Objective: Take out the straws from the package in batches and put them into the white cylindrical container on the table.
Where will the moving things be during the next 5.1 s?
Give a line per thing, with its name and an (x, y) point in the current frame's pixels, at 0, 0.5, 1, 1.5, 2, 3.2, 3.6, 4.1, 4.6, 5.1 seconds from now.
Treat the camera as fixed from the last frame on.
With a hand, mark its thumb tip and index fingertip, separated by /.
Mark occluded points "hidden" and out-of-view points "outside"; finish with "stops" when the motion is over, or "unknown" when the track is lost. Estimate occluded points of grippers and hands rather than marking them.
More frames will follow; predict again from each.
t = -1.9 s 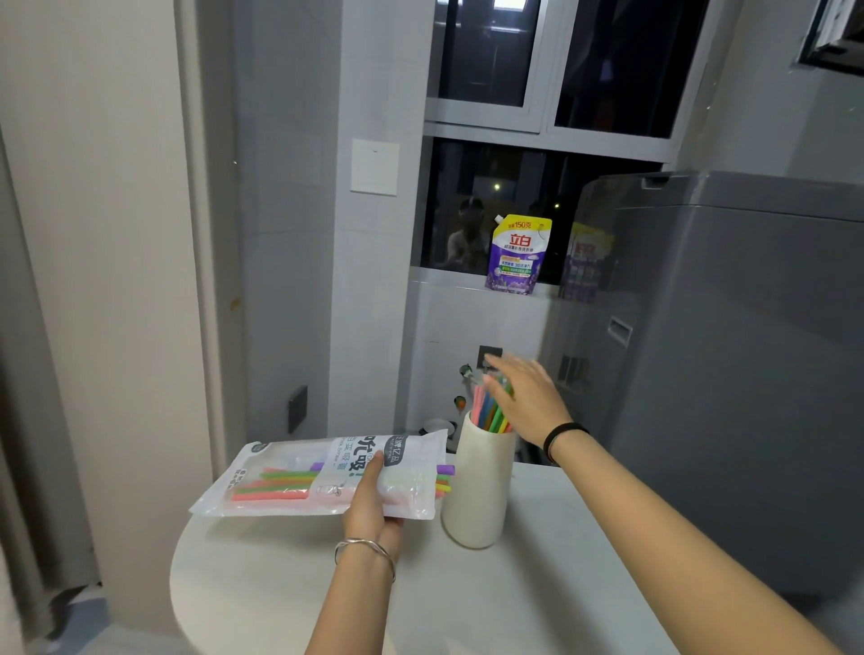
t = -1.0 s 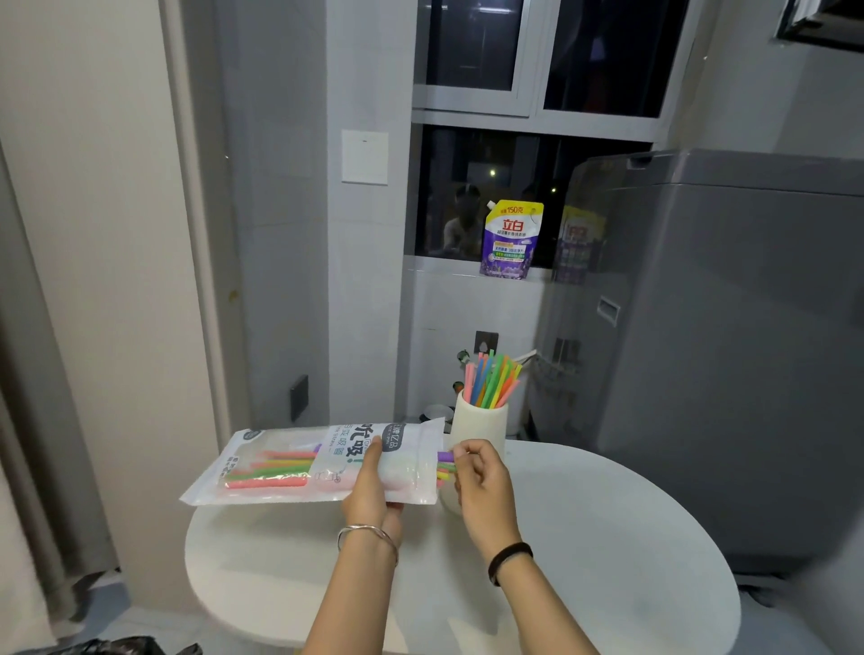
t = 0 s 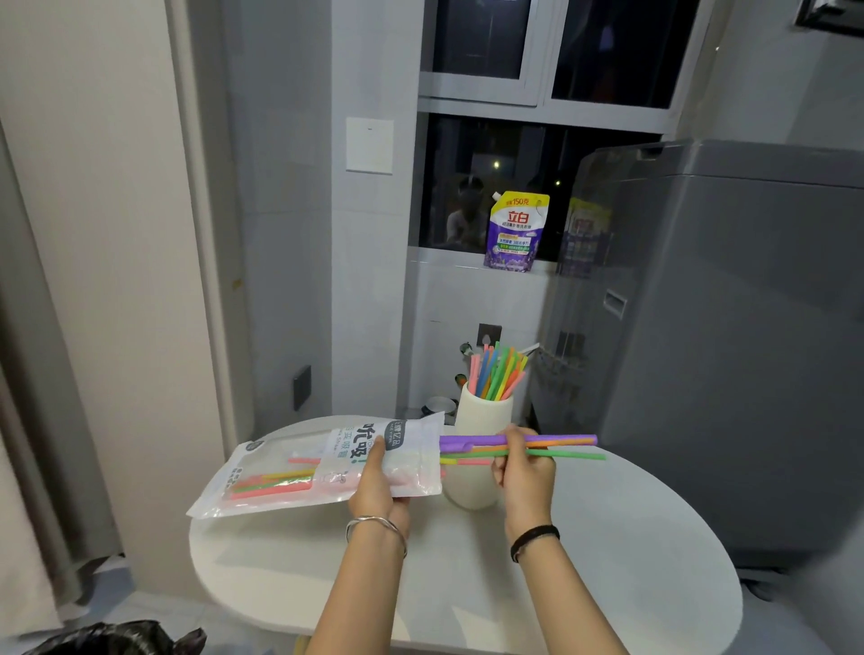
white and clear plastic straw package: (325, 465) (350, 449) (346, 453) (331, 436) (360, 432) (366, 432) (359, 433) (358, 433) (324, 414) (364, 367)
bunch of purple, orange and green straws: (473, 448) (505, 443) (553, 428) (591, 362) (538, 352) (522, 316) (506, 332) hidden hidden hidden
left hand: (392, 435)/(382, 438) (410, 429)/(404, 429) (406, 432)/(398, 430) (392, 427)/(389, 436) (398, 420)/(409, 430) (407, 425)/(407, 426) (401, 425)/(401, 424) (399, 423)/(398, 422) (386, 404)/(380, 403) (424, 408)/(414, 403)
right hand: (506, 424)/(499, 440) (460, 417)/(466, 424) (489, 409)/(483, 417) (541, 346)/(522, 375) (487, 350)/(472, 375) (493, 314)/(502, 341) (474, 340)/(490, 340) (483, 324)/(501, 283) (492, 401)/(484, 395) (473, 441)/(452, 433)

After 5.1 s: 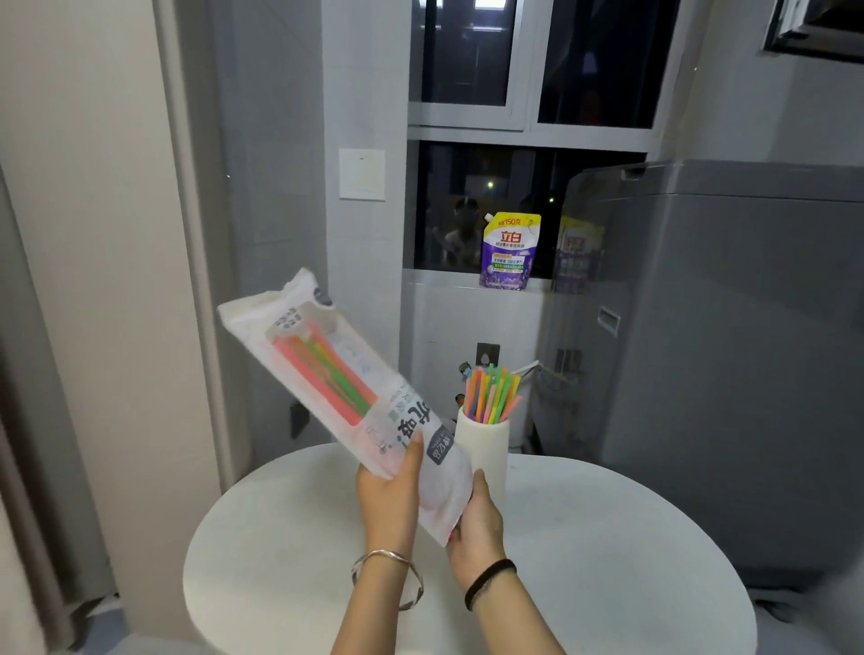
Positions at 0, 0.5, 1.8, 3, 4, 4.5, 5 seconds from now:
white and clear plastic straw package: (358, 396) (294, 473) (327, 482) (320, 472) stops
bunch of yellow, green and pink straws: (378, 416) (353, 468) (505, 480) (563, 309) (510, 323) (500, 376) (482, 403)
left hand: (419, 435)/(409, 430) (354, 454)/(344, 450) (387, 466)/(379, 459) (374, 454)/(366, 448) stops
right hand: (470, 467)/(449, 459) (443, 466)/(440, 480) (463, 451)/(461, 464) (517, 328)/(514, 354) (472, 370)/(485, 379) (471, 372)/(480, 357) (459, 389)/(459, 355)

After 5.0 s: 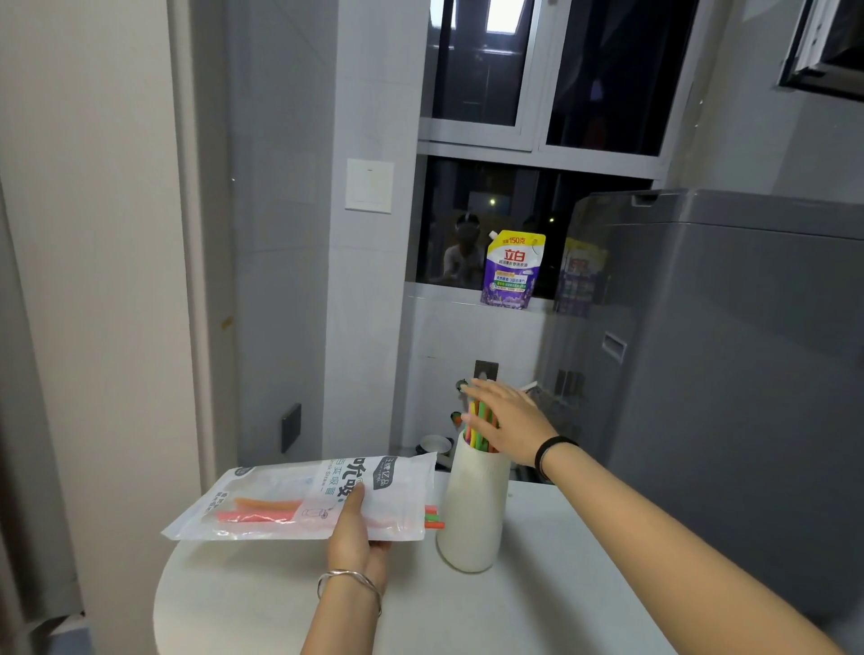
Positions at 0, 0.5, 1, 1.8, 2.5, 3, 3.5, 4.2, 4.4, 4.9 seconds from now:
white and clear plastic straw package: (313, 500) (305, 503) (298, 502) (304, 490) (341, 418) (270, 501) (286, 512) (299, 507) stops
bunch of red, orange and green straws: (337, 513) (332, 517) (325, 515) (332, 511) (382, 486) (385, 519) (460, 522) (600, 395) (582, 362) (535, 354)
bunch of thick pink straws: hidden hidden hidden (296, 507) (355, 457) (317, 522) (333, 530) (341, 516) (345, 517) (338, 515)
left hand: (369, 482)/(358, 473) (364, 485)/(352, 477) (356, 485)/(345, 477) (365, 474)/(357, 468) (399, 466)/(386, 464) (346, 487)/(332, 487) (358, 494)/(346, 491) (362, 478)/(353, 476) (369, 482)/(359, 478) (361, 478)/(348, 477)
right hand: (460, 414)/(461, 377) (458, 426)/(527, 382) (467, 402)/(490, 389) (491, 466)/(485, 461) (425, 544)/(418, 554) (473, 497)/(471, 495) (483, 492)/(477, 503) (570, 376)/(558, 402) (549, 355)/(541, 386) (512, 350)/(516, 380)

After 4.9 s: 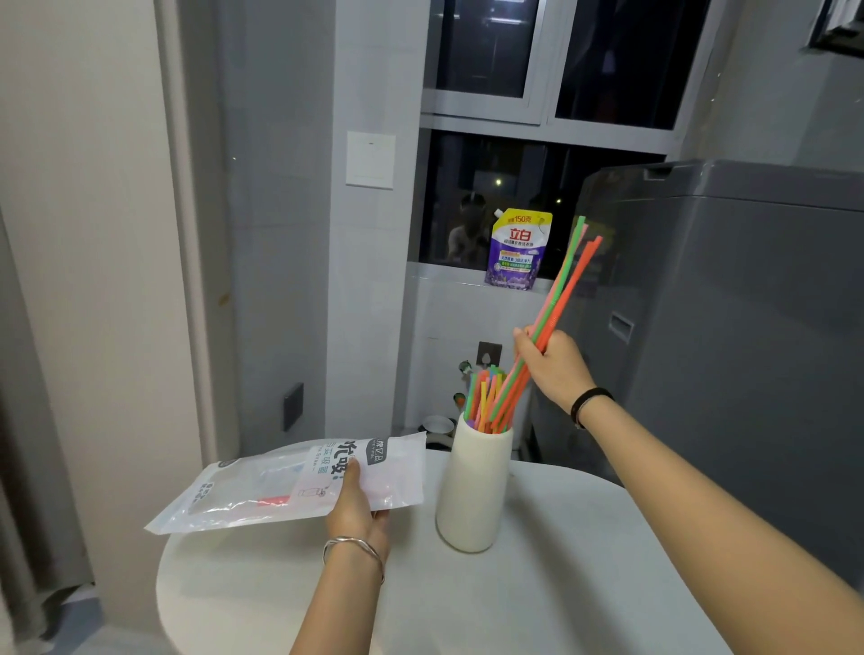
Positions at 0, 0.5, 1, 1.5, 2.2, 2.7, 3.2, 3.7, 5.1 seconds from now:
white and clear plastic straw package: (297, 483) (298, 483) (295, 482) (300, 476) (387, 405) (254, 456) (299, 486) (302, 490) (316, 485)
bunch of red, orange and green straws: (540, 331) (518, 358) (492, 408) (492, 408) hidden hidden hidden hidden hidden
bunch of thick pink straws: (337, 493) (337, 494) (334, 494) (337, 489) (410, 493) (376, 503) (516, 471) (554, 371) (495, 418)
left hand: (360, 457)/(348, 455) (360, 458)/(348, 456) (361, 458)/(348, 456) (363, 454)/(355, 452) (423, 451)/(408, 440) (335, 460)/(321, 460) (364, 468)/(358, 464) (366, 467)/(353, 463) (373, 465)/(368, 459)
right hand: (516, 327)/(519, 359) (481, 366)/(496, 380) (490, 337)/(503, 313) (484, 377)/(493, 341) (424, 527)/(398, 522) (434, 502)/(438, 507) (541, 431)/(511, 454) (558, 327)/(542, 363) (490, 401)/(492, 384)

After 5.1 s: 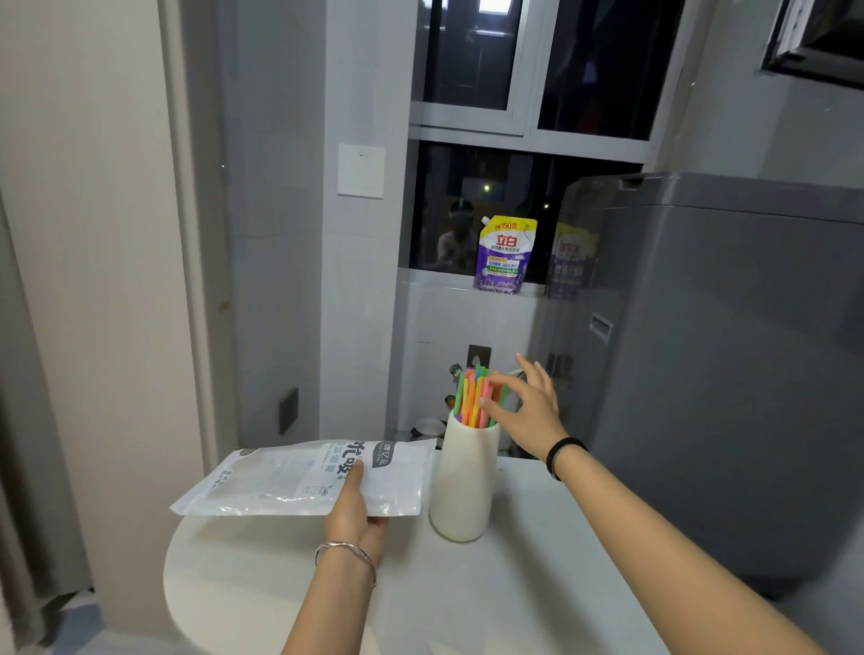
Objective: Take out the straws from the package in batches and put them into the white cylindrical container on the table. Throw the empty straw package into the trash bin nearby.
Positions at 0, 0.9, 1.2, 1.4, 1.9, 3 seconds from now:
white and clear plastic straw package: (316, 478) (380, 472) (405, 536) (391, 583) (339, 469) outside
left hand: (369, 458)/(364, 454) (362, 451)/(277, 488) (411, 494)/(391, 465) (396, 544)/(378, 550) (307, 488)/(288, 506) outside
right hand: (477, 397)/(479, 381) (493, 471)/(480, 481) (500, 458)/(488, 466) (494, 469)/(488, 477) (364, 488)/(356, 502) (246, 583)/(258, 555)

